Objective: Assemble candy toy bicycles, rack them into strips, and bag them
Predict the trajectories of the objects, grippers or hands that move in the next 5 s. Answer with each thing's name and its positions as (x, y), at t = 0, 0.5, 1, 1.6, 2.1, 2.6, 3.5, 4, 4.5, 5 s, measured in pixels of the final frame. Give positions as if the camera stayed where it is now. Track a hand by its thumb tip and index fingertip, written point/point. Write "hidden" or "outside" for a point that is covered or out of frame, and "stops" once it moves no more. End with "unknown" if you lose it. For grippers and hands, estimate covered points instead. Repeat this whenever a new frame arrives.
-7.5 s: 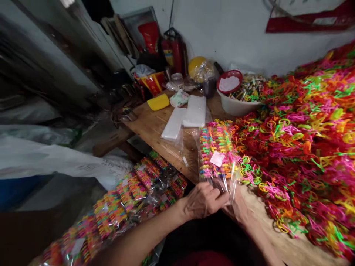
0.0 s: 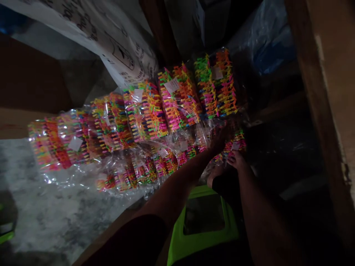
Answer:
left hand: (224, 140)/(228, 130) (215, 159)/(218, 149) (230, 213)/(235, 199) unknown

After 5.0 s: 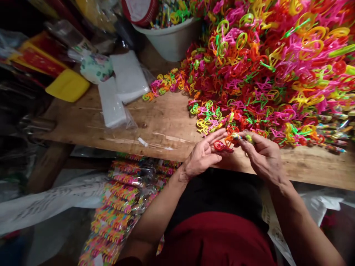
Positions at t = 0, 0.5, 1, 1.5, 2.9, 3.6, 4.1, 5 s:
red and orange toy bicycle: (223, 145) (224, 136) (215, 142) (236, 151) (234, 158) (182, 119) stops
small candy tube: (237, 137) (238, 135) (254, 147) (242, 146) (237, 155) (202, 126) (184, 111) (184, 111)
pink toy bicycle with yellow and lime wheels: hidden hidden hidden hidden hidden hidden (203, 127) (223, 142)
small candy tube with green cap: (248, 138) (250, 141) (269, 152) (256, 148) (247, 163) (246, 150) (238, 150) (232, 142)
left hand: (228, 155)/(229, 130) (227, 137)/(228, 139) (232, 132)/(224, 133) (240, 145)/(239, 146) (242, 151)/(240, 153) (204, 132)/(209, 125) (196, 133)/(199, 126) (225, 142)/(224, 141)
right hand: (238, 139)/(234, 137) (235, 139)/(233, 134) (266, 154)/(253, 143) (251, 151)/(244, 145) (250, 165)/(238, 152) (241, 155)/(239, 151) (238, 155)/(235, 148) (232, 147)/(228, 142)

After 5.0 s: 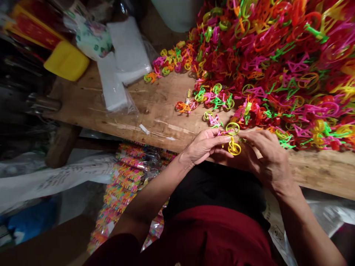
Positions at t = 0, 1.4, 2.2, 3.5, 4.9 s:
pink toy bicycle with yellow and lime wheels: (231, 139) (230, 153) (244, 160) (244, 160) (149, 91)
small candy tube with green cap: (242, 140) (236, 152) (251, 156) (248, 160) (146, 102)
left hand: (235, 140)/(233, 138) (236, 152)/(226, 151) (250, 157)/(243, 155) (245, 161)/(248, 158) (233, 118)/(239, 109)
right hand: (242, 146)/(237, 140) (245, 157)/(236, 153) (257, 163)/(252, 154) (252, 165)/(251, 166) (251, 107)/(237, 98)

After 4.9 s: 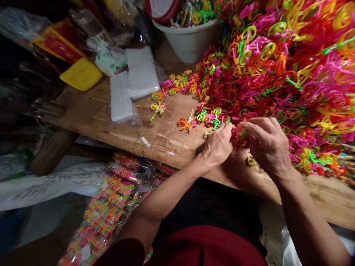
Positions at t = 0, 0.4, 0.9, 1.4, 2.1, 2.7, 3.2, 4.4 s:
pink toy bicycle with a yellow wheel: hidden (228, 129) (231, 124) (239, 139) (245, 143) (242, 145) (237, 148) (219, 147)
pink toy bicycle with lime wheels: hidden hidden hidden (251, 120) (258, 128) (262, 132) (258, 136) hidden
left hand: (232, 139)/(237, 131) (226, 125)/(224, 125) (227, 128)/(228, 122) (247, 137)/(235, 136) (260, 148)/(249, 148) (254, 133)/(261, 143) (244, 141)/(251, 140) (223, 136)/(216, 129)
right hand: (247, 131)/(235, 123) (248, 143)/(246, 129) (244, 134)/(246, 114) (256, 126)/(245, 129) (261, 131)/(261, 136) (271, 137)/(271, 143) (260, 142)/(261, 140) unknown

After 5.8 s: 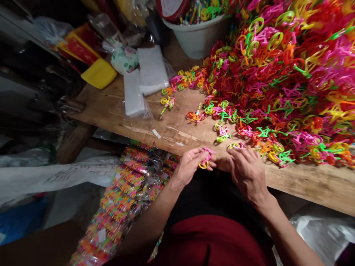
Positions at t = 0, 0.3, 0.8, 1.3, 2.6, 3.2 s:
pink toy bicycle with a yellow wheel: (206, 158) (197, 150) (215, 144) (323, 230) hidden hidden
pink toy bicycle with lime wheels: (236, 147) (240, 148) (248, 151) (257, 154) (243, 148) (243, 154)
small candy tube: hidden hidden hidden hidden (261, 166) (250, 154)
left hand: (213, 152)/(214, 153) (201, 144)/(202, 143) (221, 145)/(216, 139) (336, 245)/(321, 227) (238, 148)/(242, 139) (247, 154)/(241, 156)
right hand: (229, 156)/(226, 151) (225, 137)/(222, 135) (230, 144)/(227, 133) (331, 247)/(323, 234) (267, 174)/(264, 167) (253, 156)/(250, 154)

